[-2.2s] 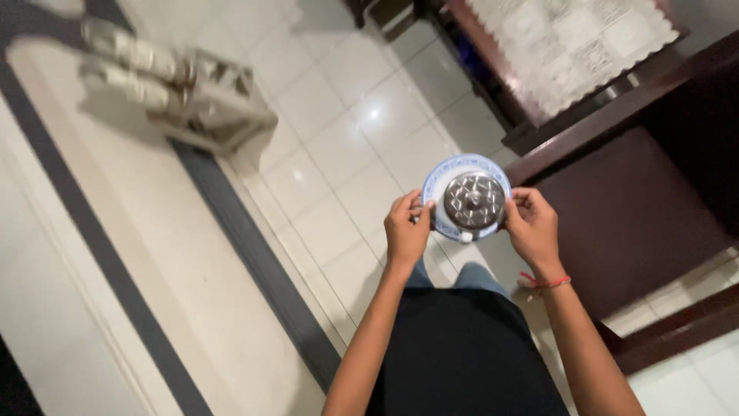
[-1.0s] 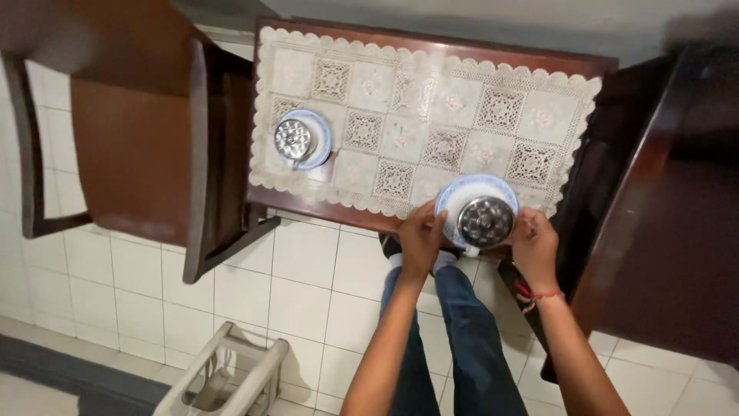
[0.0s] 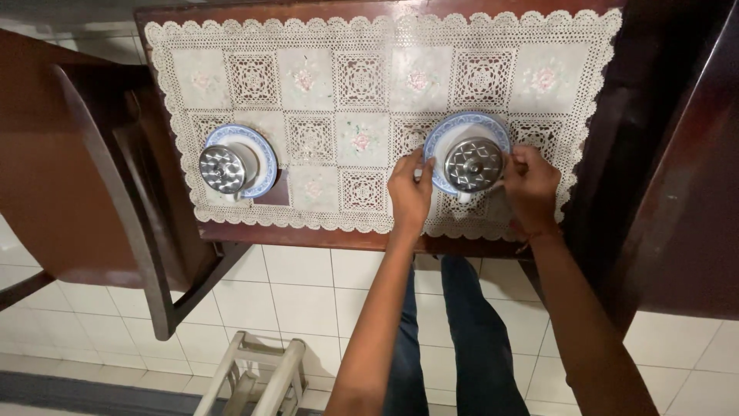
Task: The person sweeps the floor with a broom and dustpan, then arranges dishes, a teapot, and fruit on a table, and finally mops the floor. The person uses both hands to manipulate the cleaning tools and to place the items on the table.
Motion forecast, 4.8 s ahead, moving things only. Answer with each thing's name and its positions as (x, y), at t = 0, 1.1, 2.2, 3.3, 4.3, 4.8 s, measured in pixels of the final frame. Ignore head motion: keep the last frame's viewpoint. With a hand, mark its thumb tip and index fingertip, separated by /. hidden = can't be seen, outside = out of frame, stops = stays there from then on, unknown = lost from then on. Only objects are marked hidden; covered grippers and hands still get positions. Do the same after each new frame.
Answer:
left hand: (431, 161)/(423, 147) (411, 347)/(400, 313) outside outside outside unknown
right hand: (503, 154)/(508, 151) (535, 377)/(561, 347) outside outside outside outside

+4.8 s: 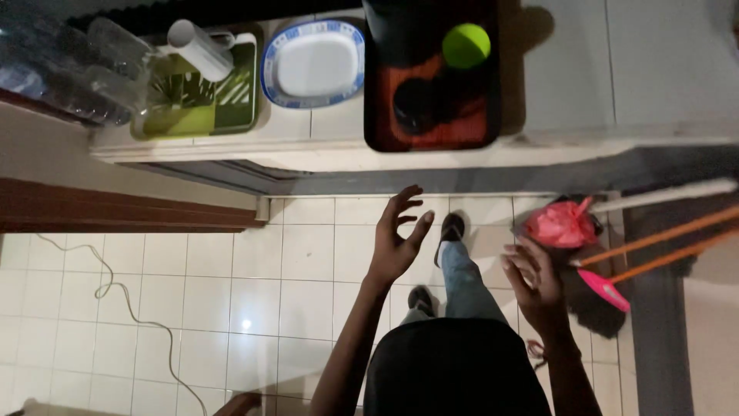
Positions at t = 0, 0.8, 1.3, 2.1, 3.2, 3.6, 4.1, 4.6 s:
black-rimmed rectangular wood-grain tray: (433, 69) (433, 69) (433, 69) (433, 69) (433, 69) (433, 69) (440, 86) (484, 91)
pitcher with dark lid: (410, 23) (410, 23) (410, 23) (410, 23) (409, 22) (432, 17) (433, 24) (517, 30)
black mug: (415, 104) (412, 112) (405, 105) (406, 96) (404, 86) (404, 86) (404, 86) (427, 78)
black mug with green interior: (465, 52) (459, 32) (464, 54) (456, 69) (455, 64) (455, 64) (455, 64) (484, 87)
left hand: (431, 213)/(418, 186) (425, 108)/(386, 75) (416, 105)/(382, 65) (414, 107)/(386, 68) (363, 17)/(359, 7) (387, 14)/(381, 2) (370, 121)/(364, 110) (382, 96)/(381, 86)
right hand: (509, 266)/(520, 244) (455, 78)/(453, 22) (455, 91)/(497, 62) (455, 104)/(484, 85) (438, 11)/(446, 4) (465, 7)/(471, 20) (501, 100)/(512, 88) (515, 130)/(529, 129)

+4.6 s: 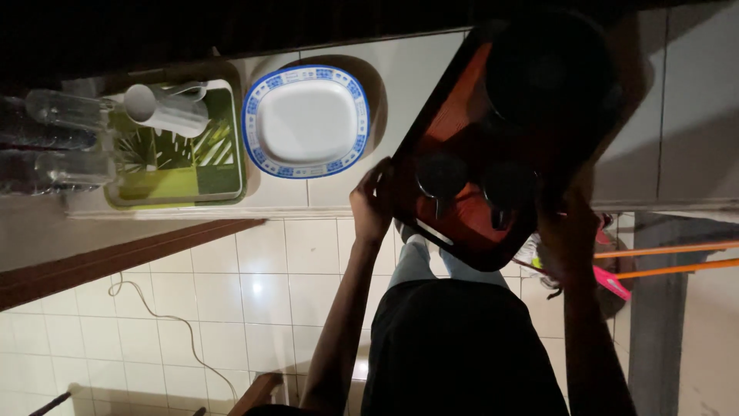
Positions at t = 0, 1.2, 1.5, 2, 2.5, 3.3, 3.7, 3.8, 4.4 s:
black-rimmed rectangular wood-grain tray: (502, 141) (503, 144) (494, 140) (490, 142) (493, 137) (517, 201) (540, 289) (550, 306) outside
pitcher with dark lid: (546, 75) (559, 85) (559, 97) (558, 108) (560, 125) (602, 199) (601, 338) (602, 359) outside
black mug: (441, 176) (455, 163) (439, 151) (431, 142) (438, 137) (474, 161) (545, 253) (563, 270) outside
black mug with green interior: (508, 187) (507, 200) (485, 192) (466, 195) (462, 194) (468, 223) (501, 297) (512, 310) outside
left hand: (387, 174)/(385, 159) (434, 238)/(432, 228) (411, 224)/(409, 213) (389, 211)/(390, 197) (388, 194)/(391, 188) (397, 193)/(404, 181) (454, 224)/(464, 220) (469, 234)/(480, 226) outside
right hand: (536, 198)/(552, 196) (513, 160)/(591, 68) (556, 166)/(582, 89) (613, 156)/(624, 33) (598, 132)/(606, 112) (599, 220)/(617, 195) (583, 359)/(616, 342) (584, 378)/(614, 364) outside

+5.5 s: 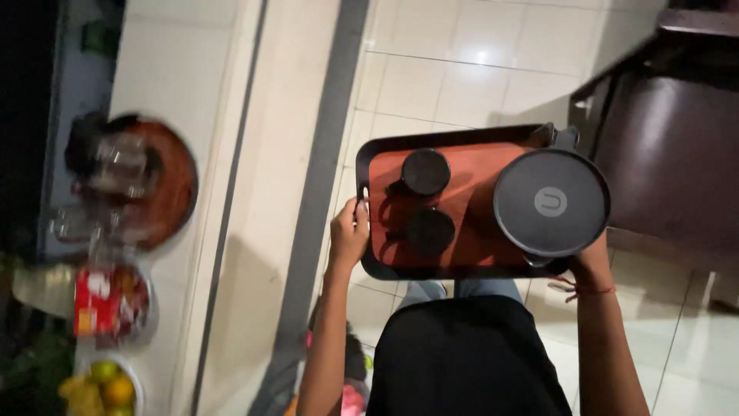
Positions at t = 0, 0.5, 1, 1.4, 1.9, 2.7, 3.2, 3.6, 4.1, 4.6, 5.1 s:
black-rimmed rectangular wood-grain tray: (468, 203) (481, 198) (476, 177) (501, 124) outside outside outside outside outside outside outside
pitcher with dark lid: (548, 203) (559, 201) (552, 176) (580, 129) outside outside outside outside outside outside outside
black mug: (425, 173) (439, 167) (436, 143) (480, 73) outside outside outside outside outside outside outside
black mug with green interior: (430, 231) (442, 224) (437, 202) (456, 137) outside outside outside outside outside outside outside
left hand: (363, 203)/(366, 197) (377, 194)/(380, 195) (373, 167)/(377, 165) (411, 72)/(415, 72) outside outside outside outside outside outside outside
right hand: (560, 216)/(565, 198) (585, 210)/(589, 196) (569, 200)/(580, 182) (573, 178)/(590, 167) (617, 70)/(629, 69) outside (673, 10)/(695, 2) (667, 17)/(690, 11) (662, 28)/(674, 27) (694, 8)/(699, 8) (605, 34)/(621, 38)

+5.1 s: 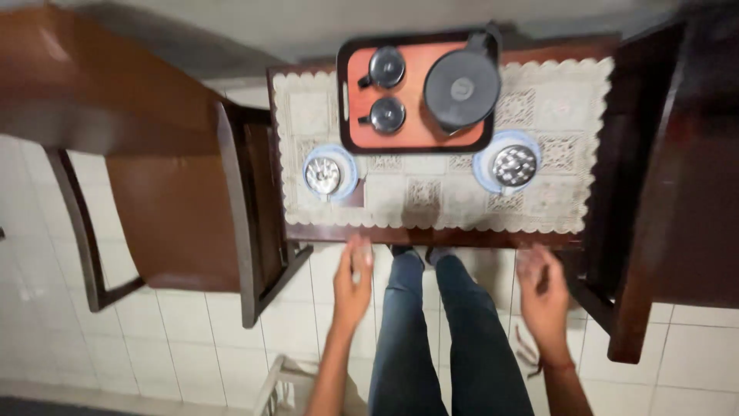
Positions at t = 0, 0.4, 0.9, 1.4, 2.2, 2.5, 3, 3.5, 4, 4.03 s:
left hand: (367, 258)/(354, 239) (392, 342)/(389, 310) outside outside outside outside outside outside outside outside
right hand: (523, 266)/(535, 246) (547, 364)/(565, 336) outside outside outside outside outside outside outside outside

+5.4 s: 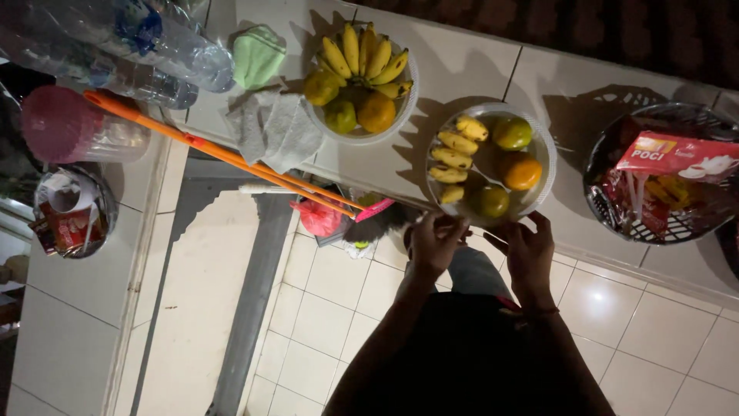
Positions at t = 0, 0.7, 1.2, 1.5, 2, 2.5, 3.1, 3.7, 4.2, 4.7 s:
plate of bananas and oranges: (491, 164) (499, 187) (498, 187) (496, 187) (491, 188) (494, 224) (646, 356) outside outside outside
left hand: (464, 225)/(455, 219) (404, 158)/(404, 147) (453, 148)/(453, 141) (446, 154)/(446, 147) (438, 158)/(436, 153) (441, 191)/(441, 184) (618, 298)/(616, 290) outside outside outside
right hand: (512, 220)/(522, 209) (547, 227)/(553, 218) (542, 227)/(545, 217) (544, 223)/(545, 217) (544, 219)/(546, 214) (549, 259)/(551, 251) outside/(687, 413) outside outside outside

